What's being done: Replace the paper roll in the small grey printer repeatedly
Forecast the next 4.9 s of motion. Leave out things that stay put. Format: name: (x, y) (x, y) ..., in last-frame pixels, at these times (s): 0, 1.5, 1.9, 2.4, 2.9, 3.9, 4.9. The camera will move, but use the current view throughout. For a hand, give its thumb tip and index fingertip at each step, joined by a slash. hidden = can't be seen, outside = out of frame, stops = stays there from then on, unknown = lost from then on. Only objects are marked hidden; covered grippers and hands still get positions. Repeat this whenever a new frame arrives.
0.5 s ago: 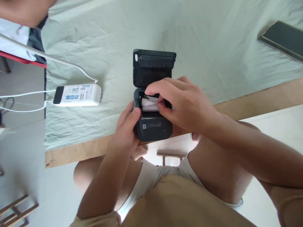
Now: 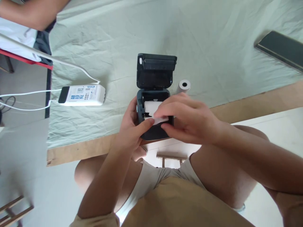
thin paper roll with wide black core: (153, 109) hidden (155, 117) (155, 110) (241, 50) (211, 73) (211, 73)
white paper roll with narrow core: (183, 88) (183, 88) (183, 88) (183, 88) (183, 88) (181, 91) (159, 99)
left hand: (158, 115)/(147, 100) (132, 95)/(143, 105) (136, 96)/(144, 106) (135, 94)/(145, 107) (131, 94)/(145, 105) (127, 95)/(145, 103) (151, 106)/(150, 106)
right hand: (167, 116)/(157, 119) (161, 118)/(178, 109) (169, 107)/(184, 107) (157, 110)/(157, 108) (207, 57)/(224, 52) (181, 95)/(170, 87) (167, 102)/(158, 104)

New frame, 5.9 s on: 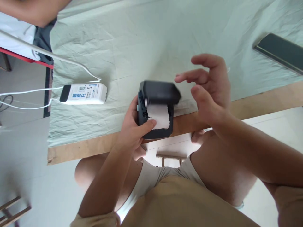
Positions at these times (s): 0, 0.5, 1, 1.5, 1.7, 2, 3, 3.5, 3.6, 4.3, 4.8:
white paper roll with narrow core: (158, 114) hidden hidden hidden hidden hidden (157, 107) (209, 70) (199, 85) (185, 91) (185, 92)
left hand: (160, 119)/(147, 96) (155, 108)/(149, 101) (133, 93)/(148, 101) (136, 96)/(146, 100) (134, 95)/(146, 101) (137, 96)/(147, 101) (138, 94)/(146, 104) (138, 95)/(146, 103) (138, 94)/(146, 102) stops
right hand: (185, 89)/(184, 66) (162, 114)/(157, 88) (163, 113)/(157, 89) (161, 120)/(156, 89) (161, 120)/(156, 89) (161, 121)/(156, 89) (159, 104)/(159, 104) (192, 83)/(189, 72) (185, 89)/(189, 85) (181, 98)/(180, 82) (199, 82)/(201, 72)

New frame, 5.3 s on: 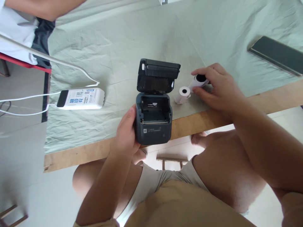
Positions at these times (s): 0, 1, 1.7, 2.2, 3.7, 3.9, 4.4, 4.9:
thin paper roll with wide black core: (198, 83) (197, 84) (175, 101) (155, 105) hidden hidden hidden hidden
left hand: (134, 98)/(145, 106) (155, 113)/(148, 109) (150, 109)/(149, 109) (150, 107)/(149, 108) (152, 113)/(148, 105) (151, 115)/(147, 107) (153, 112)/(148, 105) (135, 101)/(145, 108)
right hand: (192, 88)/(187, 76) (194, 91)/(187, 77) (179, 102)/(178, 88) (158, 104)/(160, 112) (163, 117)/(184, 119) (163, 118)/(187, 124) (164, 116)/(181, 131) (168, 112)/(193, 126)

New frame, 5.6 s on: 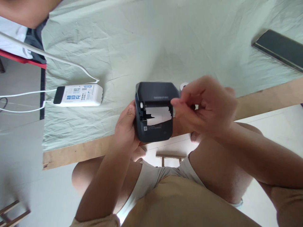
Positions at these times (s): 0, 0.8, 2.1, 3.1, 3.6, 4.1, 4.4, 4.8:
thin paper roll with wide black core: (158, 114) hidden (209, 76) stops
white paper roll with narrow core: (184, 87) (184, 87) (181, 92) (157, 100) (154, 109) hidden hidden hidden
left hand: (136, 98)/(146, 102) (136, 98)/(144, 106) (136, 97)/(145, 106) (147, 102)/(151, 104) (157, 116)/(145, 97) (158, 121)/(144, 98) (152, 112)/(145, 99) (132, 101)/(144, 97)

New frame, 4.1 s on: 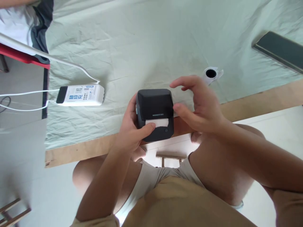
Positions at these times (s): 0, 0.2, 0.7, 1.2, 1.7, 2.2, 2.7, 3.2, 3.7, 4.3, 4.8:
small grey printer: (155, 115) (154, 115) (153, 114) (152, 114) (151, 111) stops
thin paper roll with wide black core: (209, 76) (209, 76) (209, 76) (209, 76) (209, 76) (209, 76) (209, 76) (209, 76) (221, 67) (153, 103) (154, 111)
white paper roll with narrow core: hidden hidden hidden hidden (153, 107) (154, 108) (190, 93) (183, 94) stops
left hand: (158, 121)/(144, 98) (152, 112)/(145, 99) (132, 101)/(144, 98) (138, 100)/(143, 106) (138, 97)/(141, 106) (134, 96)/(143, 107) (132, 96)/(141, 105) (128, 94)/(143, 105) (128, 94)/(144, 103) (141, 101)/(148, 106) (143, 105)/(148, 104)
right hand: (172, 105)/(168, 87) (162, 115)/(158, 89) (161, 116)/(156, 91) (163, 117)/(161, 94) (171, 85)/(161, 86) (158, 110)/(155, 101) (177, 100)/(179, 92) (205, 81)/(206, 61) (202, 80)/(215, 59) (160, 97)/(160, 107) (159, 114)/(158, 123)

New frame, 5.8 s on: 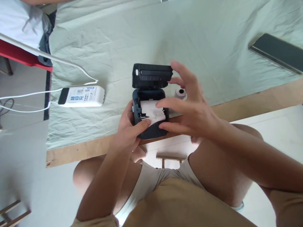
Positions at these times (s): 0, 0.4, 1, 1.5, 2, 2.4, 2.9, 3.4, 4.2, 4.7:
thin paper roll with wide black core: (152, 110) (153, 110) (152, 112) hidden hidden hidden hidden hidden (153, 109) (188, 81)
left hand: (156, 118)/(145, 103) (152, 115)/(146, 103) (157, 119)/(144, 105) (143, 108)/(145, 103) (147, 107)/(145, 102) (132, 97)/(145, 102) (131, 98)/(144, 102) (135, 99)/(144, 101) (132, 98)/(146, 105) (135, 97)/(147, 106)
right hand: (156, 118)/(157, 109) (164, 112)/(165, 120) (164, 123)/(163, 117) (169, 107)/(175, 110) (161, 111)/(160, 84) (164, 111)/(160, 96) (161, 116)/(161, 98) (162, 115)/(162, 97) (158, 99)/(159, 104) (195, 91)/(180, 64)

